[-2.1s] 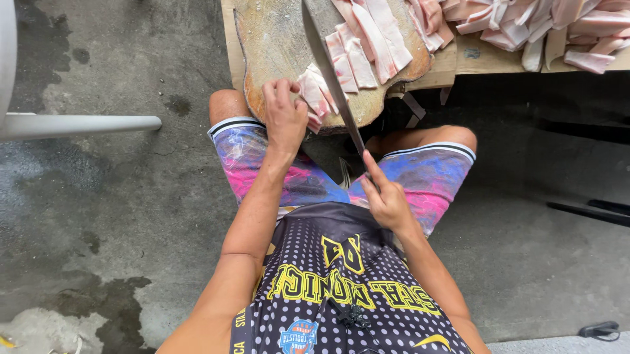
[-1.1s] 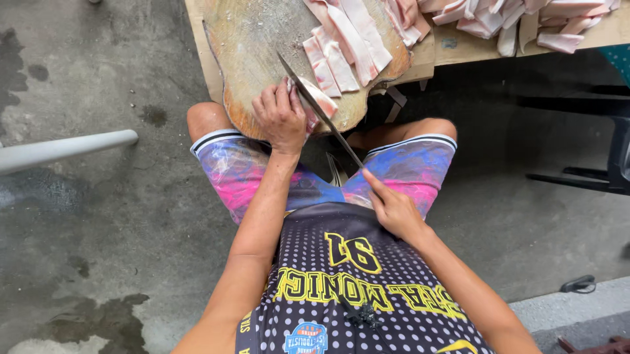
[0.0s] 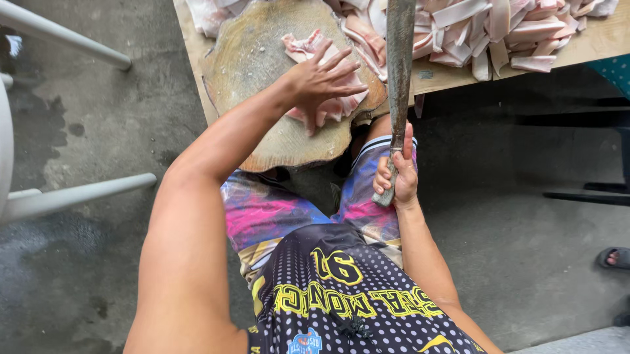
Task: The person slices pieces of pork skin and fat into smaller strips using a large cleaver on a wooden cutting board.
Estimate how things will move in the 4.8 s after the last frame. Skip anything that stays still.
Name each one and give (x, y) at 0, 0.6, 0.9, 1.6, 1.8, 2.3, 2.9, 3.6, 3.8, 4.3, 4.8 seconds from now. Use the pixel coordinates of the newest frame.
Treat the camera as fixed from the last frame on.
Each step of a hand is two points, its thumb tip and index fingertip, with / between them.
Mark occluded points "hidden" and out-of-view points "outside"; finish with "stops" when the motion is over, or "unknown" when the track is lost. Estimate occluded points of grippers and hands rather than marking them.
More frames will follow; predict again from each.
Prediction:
large steel cleaver: (399, 84) (357, 112) (410, 87) (439, 62) (403, 91) (451, 70) (422, 69) (411, 70) (401, 85) (334, 104) (314, 104)
bunch of pork skin strips: (323, 87) (295, 120) (350, 50) hidden hidden hidden hidden hidden hidden hidden hidden
tapered white pork skin slab: hidden outside outside outside outside outside outside outside (308, 10) (277, 116) (270, 113)
left hand: (311, 137)/(370, 88) (298, 119)/(303, 99) (365, 58)/(356, 41) (352, 114)/(354, 84) (346, 108)/(339, 94) outside outside outside (293, 21)/(292, 11) (265, 94)/(264, 85) (246, 121)/(241, 110)
right hand: (400, 154)/(411, 127) (372, 172)/(377, 144) (411, 160)/(425, 130) (425, 147)/(446, 121) (400, 169)/(415, 141) (422, 155)/(440, 131) (408, 152)/(421, 127) (400, 149)/(416, 124) (396, 162)/(411, 134) (347, 168)/(357, 139) (338, 173)/(340, 146)

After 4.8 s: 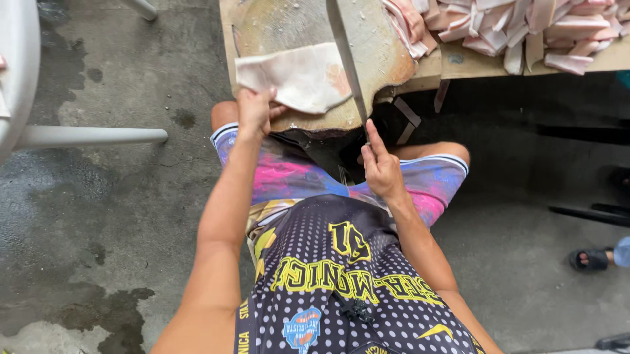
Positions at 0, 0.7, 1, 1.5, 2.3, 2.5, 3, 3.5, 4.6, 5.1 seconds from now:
large steel cleaver: (350, 71) (444, 80) (343, 78) (315, 73) (338, 68) (327, 60) (433, 69) (327, 69) (316, 76) (300, 85)
tapered white pork skin slab: (297, 78) (297, 77) (298, 76) (292, 76) (286, 81) (291, 78) (301, 77) (303, 75) (305, 61) (316, 64)
left hand: (274, 81)/(270, 69) (273, 86)/(272, 76) (271, 82)/(269, 71) (271, 81)/(272, 76) (262, 70)/(266, 68) (265, 72)/(271, 73) (261, 79)/(260, 69) (266, 80)/(268, 75) (269, 86)/(272, 87) (276, 88)/(280, 89)
right hand: (363, 147)/(370, 119) (394, 168)/(428, 151) (358, 146)/(362, 125) (336, 142)/(339, 115) (356, 139)/(361, 111) (347, 142)/(352, 114) (381, 169)/(394, 136) (347, 146)/(351, 118) (340, 149)/(344, 124) (329, 155)/(329, 130)

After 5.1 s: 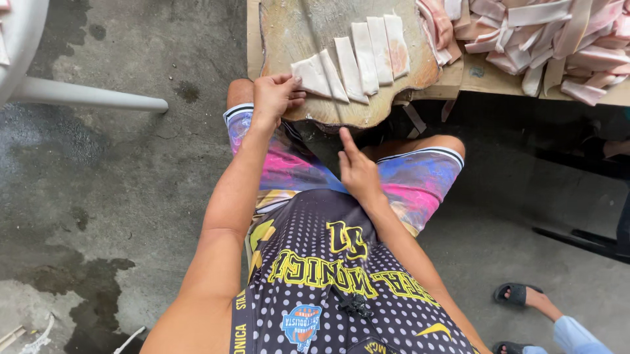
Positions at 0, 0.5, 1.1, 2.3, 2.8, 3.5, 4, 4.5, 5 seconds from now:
large steel cleaver: (327, 79) (380, 65) (424, 63) (530, 47) (512, 29) (461, 37) (376, 56) (426, 35) (356, 46)
tapered white pork skin slab: (350, 61) (355, 61) (385, 55) outside hidden hidden hidden hidden hidden
broad pork skin slab with red patches: hidden hidden hidden outside outside (347, 38) (326, 71) (327, 72) (323, 64)
left hand: (297, 77)/(300, 80) (296, 81)/(297, 89) (336, 79)/(380, 60) outside outside (297, 61)/(296, 37) (296, 69)/(298, 58) (289, 65)/(290, 51) (285, 70)/(287, 53)
right hand: (343, 154)/(350, 128) (365, 162)/(384, 137) (401, 148)/(424, 121) (470, 118)/(491, 105) (457, 110)/(478, 95) (426, 126)/(451, 102) (382, 145)/(392, 117) (412, 133)/(437, 98) (362, 137)/(369, 112)

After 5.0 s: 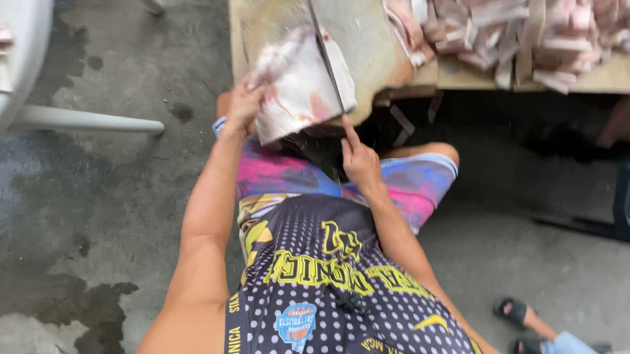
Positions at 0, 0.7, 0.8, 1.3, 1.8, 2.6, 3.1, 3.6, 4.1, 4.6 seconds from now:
large steel cleaver: (328, 67) (331, 82) (337, 87) (333, 81) (335, 78) (325, 85) (319, 77) (350, 80) (353, 66) (341, 86)
broad pork skin slab with red patches: (300, 86) (301, 114) (293, 111) (290, 95) (310, 90) (307, 94) (318, 103) (290, 104) (287, 97) (295, 95)
left hand: (267, 94)/(267, 79) (277, 122)/(283, 106) (263, 106)/(265, 95) (257, 96)/(257, 84) (279, 89)/(281, 77) (277, 94)/(278, 80) (313, 123)/(320, 108) (263, 103)/(264, 96) (259, 100)/(257, 91) (275, 89)/(276, 80)
right hand: (344, 150)/(347, 125) (345, 135)/(352, 108) (346, 139)/(352, 113) (353, 153)/(360, 128) (348, 148)/(353, 122) (341, 156)/(344, 130) (331, 143)/(337, 115) (353, 154)/(363, 127) (357, 145)/(366, 116) (353, 148)/(359, 122)

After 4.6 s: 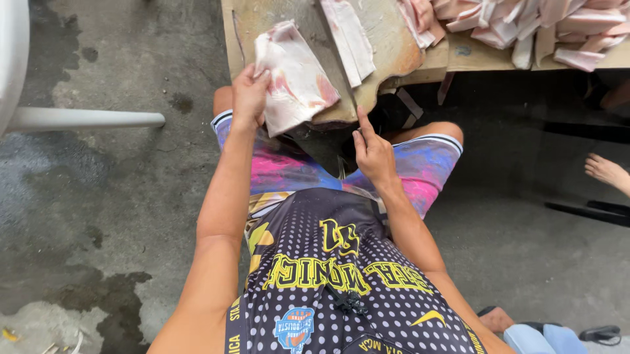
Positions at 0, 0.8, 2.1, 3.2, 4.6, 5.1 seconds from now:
large steel cleaver: (343, 69) (556, 112) (468, 65) (319, 66) (351, 101) (342, 61)
broad pork skin slab with red patches: (293, 79) (314, 73) (317, 77) (315, 75) (326, 88) (321, 81)
left hand: (273, 73)/(274, 62) (289, 68)/(289, 55) (292, 69)/(293, 67) (299, 58)/(294, 55) (310, 49)/(309, 45) (308, 45)/(300, 41)
right hand: (356, 135)/(362, 108) (398, 152)/(431, 130) (377, 143)/(397, 113) (342, 145)/(344, 116) (372, 170)/(374, 141) (361, 129)/(364, 101)

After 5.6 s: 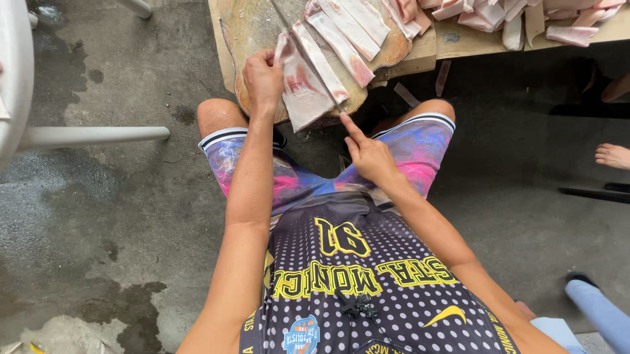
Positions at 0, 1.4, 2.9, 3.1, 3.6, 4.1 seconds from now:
large steel cleaver: (312, 66) (349, 70) (346, 80) (345, 64) (394, 68) (339, 79)
broad pork skin slab with red patches: (307, 81) (268, 76) (285, 96) (298, 88) (304, 77) (296, 89)
left hand: (282, 58)/(277, 55) (248, 70)/(246, 60) (264, 91)/(265, 80) (274, 90)/(276, 80) (269, 88)/(265, 78) (262, 88)/(260, 78)
right hand: (351, 139)/(352, 109) (369, 133)/(376, 105) (366, 142)/(371, 114) (362, 144)/(370, 113) (391, 162)/(405, 129) (367, 151)/(374, 123)

